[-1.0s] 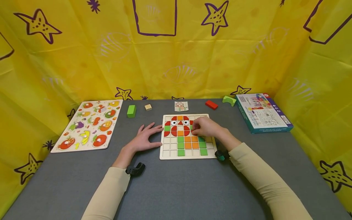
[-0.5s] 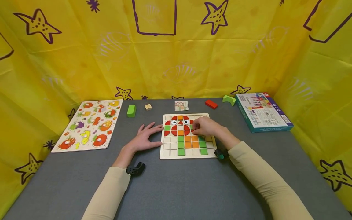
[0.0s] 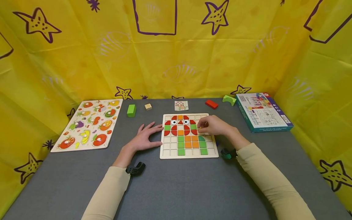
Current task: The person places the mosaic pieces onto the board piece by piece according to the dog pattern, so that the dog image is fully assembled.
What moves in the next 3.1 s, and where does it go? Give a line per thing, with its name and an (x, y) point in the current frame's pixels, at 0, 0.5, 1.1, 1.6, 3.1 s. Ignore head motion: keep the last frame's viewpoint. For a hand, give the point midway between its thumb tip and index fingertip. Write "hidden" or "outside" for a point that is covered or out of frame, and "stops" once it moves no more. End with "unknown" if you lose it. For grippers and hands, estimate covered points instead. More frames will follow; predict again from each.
right hand: (197, 132) (213, 138) (217, 145) (221, 149) unknown

